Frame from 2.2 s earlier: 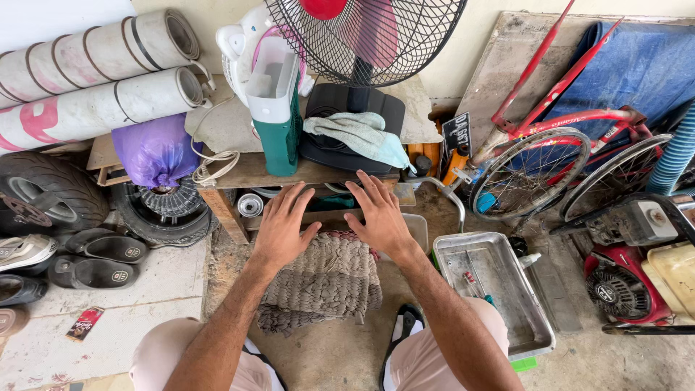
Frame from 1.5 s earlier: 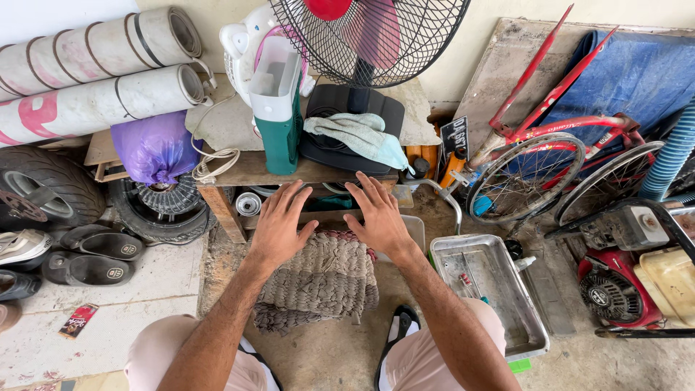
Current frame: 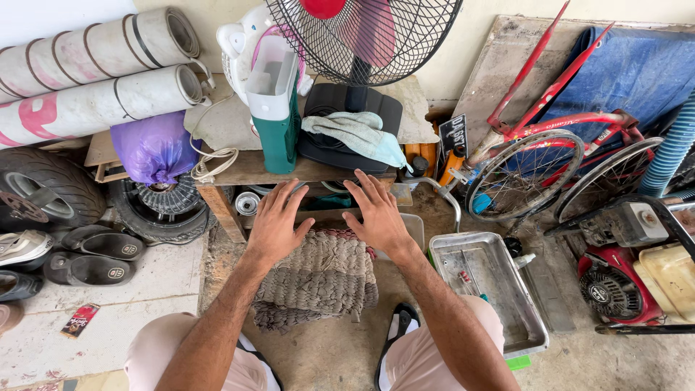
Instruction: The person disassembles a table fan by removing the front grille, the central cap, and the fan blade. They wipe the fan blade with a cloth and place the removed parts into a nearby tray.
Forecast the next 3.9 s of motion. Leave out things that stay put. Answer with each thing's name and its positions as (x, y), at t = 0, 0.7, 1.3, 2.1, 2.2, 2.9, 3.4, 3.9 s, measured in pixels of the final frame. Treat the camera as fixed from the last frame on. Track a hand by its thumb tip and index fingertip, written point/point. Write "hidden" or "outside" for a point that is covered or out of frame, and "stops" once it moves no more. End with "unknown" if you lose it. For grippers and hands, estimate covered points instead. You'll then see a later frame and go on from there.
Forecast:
green mini air cooler with translucent white tank: (275, 105) (275, 105) (275, 105) (276, 102) (276, 102) (274, 110) (268, 114) (219, 102)
left hand: (310, 221)/(302, 187) (312, 213)/(303, 179) (294, 185)/(277, 149) (275, 166)/(248, 131) (275, 166)/(246, 131) (271, 167)/(243, 134) (272, 169)/(242, 137) (260, 159)/(218, 126)
right hand: (346, 216)/(348, 182) (342, 216)/(342, 181) (318, 178)/(315, 138) (260, 116)/(293, 61) (258, 111)/(299, 60) (274, 99)/(296, 97) (262, 114)/(287, 104) (225, 120)/(244, 103)

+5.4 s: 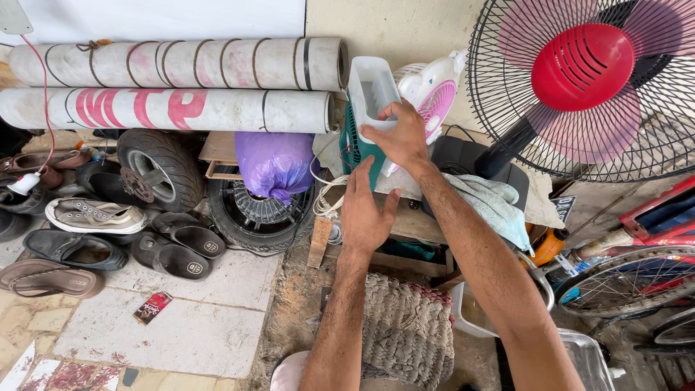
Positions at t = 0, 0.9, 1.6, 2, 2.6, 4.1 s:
green mini air cooler with translucent white tank: (367, 122) (374, 139) stops
light blue cloth: (489, 209) (489, 209) (489, 209) (489, 209) (490, 209) (517, 196)
left hand: (396, 192)/(369, 157) (403, 200)/(379, 166) (433, 252)/(424, 218) (472, 264)/(476, 230) (449, 238)/(451, 209) (393, 224)/(396, 204)
right hand: (365, 130)/(383, 122) (398, 153)/(412, 119) (552, 192)/(589, 138) (578, 228)/(606, 191) (513, 236)/(520, 212) (526, 202)/(523, 206)

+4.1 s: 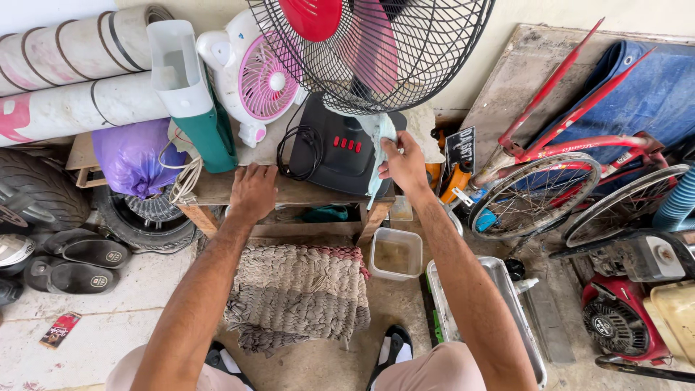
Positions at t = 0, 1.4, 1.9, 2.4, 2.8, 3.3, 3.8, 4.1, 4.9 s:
light blue cloth: (376, 136) (507, 235) (505, 257) (491, 260) (477, 257) (478, 262) (465, 273) (461, 290) (461, 290)
left hand: (275, 191)/(273, 168) (494, 264)/(491, 226) (479, 269)/(478, 241) (457, 269)/(457, 248) (453, 269)/(453, 250) (443, 266)/(442, 247) (410, 262)/(409, 246) (396, 247)/(394, 232) (358, 203)/(352, 179)
right hand: (383, 140)/(385, 145) (514, 237)/(497, 230) (515, 251)/(510, 256) (494, 266)/(498, 260) (481, 268)/(489, 256) (482, 276)/(489, 262) (459, 296)/(475, 268) (457, 280)/(474, 251) (411, 195)/(453, 140)

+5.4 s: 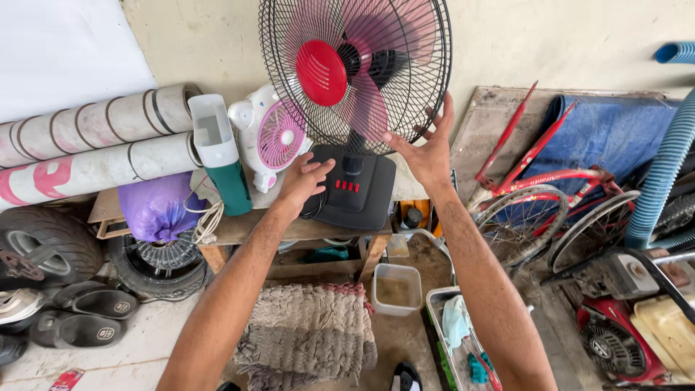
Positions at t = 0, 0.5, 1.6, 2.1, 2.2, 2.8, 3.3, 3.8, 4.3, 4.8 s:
black table fan with pink blades and red cap: (354, 98) (351, 87) (345, 80) (355, 79) (356, 82) (361, 85) (377, 100) (368, 100) (355, 110) (361, 119)
left hand: (331, 163)/(309, 155) (329, 130)/(331, 134) (307, 108)/(324, 124) (324, 111)/(330, 123) (324, 112)/(332, 122) (329, 118)/(336, 122) (344, 126)/(355, 130) (336, 123)/(346, 130) (324, 132)/(339, 128) (327, 147)/(340, 139)
right hand: (384, 136)/(449, 93) (380, 107)/(449, 62) (431, 49)/(425, 47) (441, 51)/(439, 51) (431, 53)/(437, 47) (412, 71)/(435, 38) (438, 85)/(463, 52) (482, 74)/(455, 59) (372, 162)/(382, 149) (358, 169)/(382, 147)

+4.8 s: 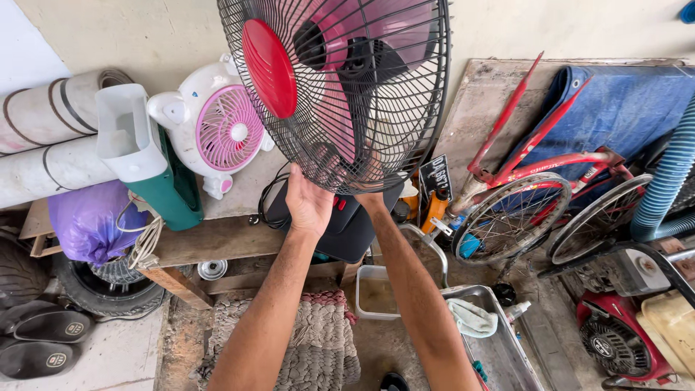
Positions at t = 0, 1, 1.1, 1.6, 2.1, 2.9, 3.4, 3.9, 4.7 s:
black table fan with pink blades and red cap: (342, 103) (342, 110) (343, 114) (360, 112) (362, 159) (289, 270) (284, 295) (283, 283) (272, 282)
left hand: (293, 165)/(311, 149) (289, 172)/(314, 156) (287, 171)/(318, 155) (287, 171)/(320, 154) (254, 241)/(316, 216) outside/(234, 347) outside/(230, 370) (213, 379)/(249, 345) (212, 370)/(245, 344)
right hand: (340, 174)/(367, 144) (347, 163)/(365, 141) (357, 159)/(363, 140) (372, 159)/(376, 141) (357, 210)/(393, 174) (293, 305)/(332, 261) (283, 347)/(314, 306) (290, 345)/(310, 314) (287, 343)/(296, 321)

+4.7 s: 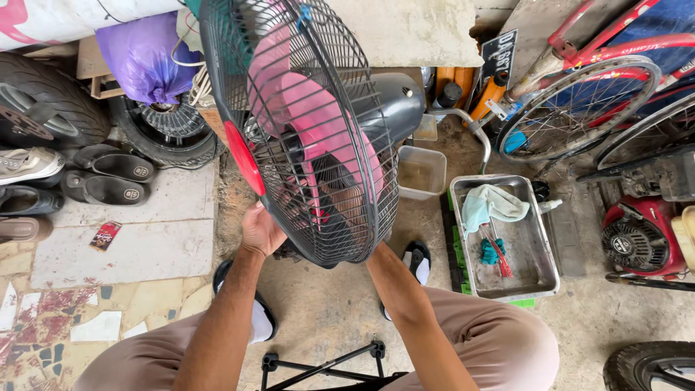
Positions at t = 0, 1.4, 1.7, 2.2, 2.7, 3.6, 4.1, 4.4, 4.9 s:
black table fan with pink blades and red cap: (313, 141) (281, 193) (286, 223) (290, 204) (294, 218) (290, 236) (289, 230) (274, 225) (280, 228)
left hand: (261, 202)/(288, 189) (209, 151)/(190, 118) (253, 94)/(212, 29) (298, 82)/(275, 36) (286, 109)/(264, 54) (281, 146)/(236, 80) (278, 138)/(240, 74) (278, 122)/(279, 96) (280, 110)/(278, 99)
right hand: (321, 205)/(330, 188) (323, 144)/(330, 114) (273, 129)/(284, 75) (311, 108)/(302, 52) (348, 115)/(335, 68) (298, 114)/(306, 103) (330, 94)/(322, 88) (306, 109)/(306, 91) (304, 111)/(309, 101)

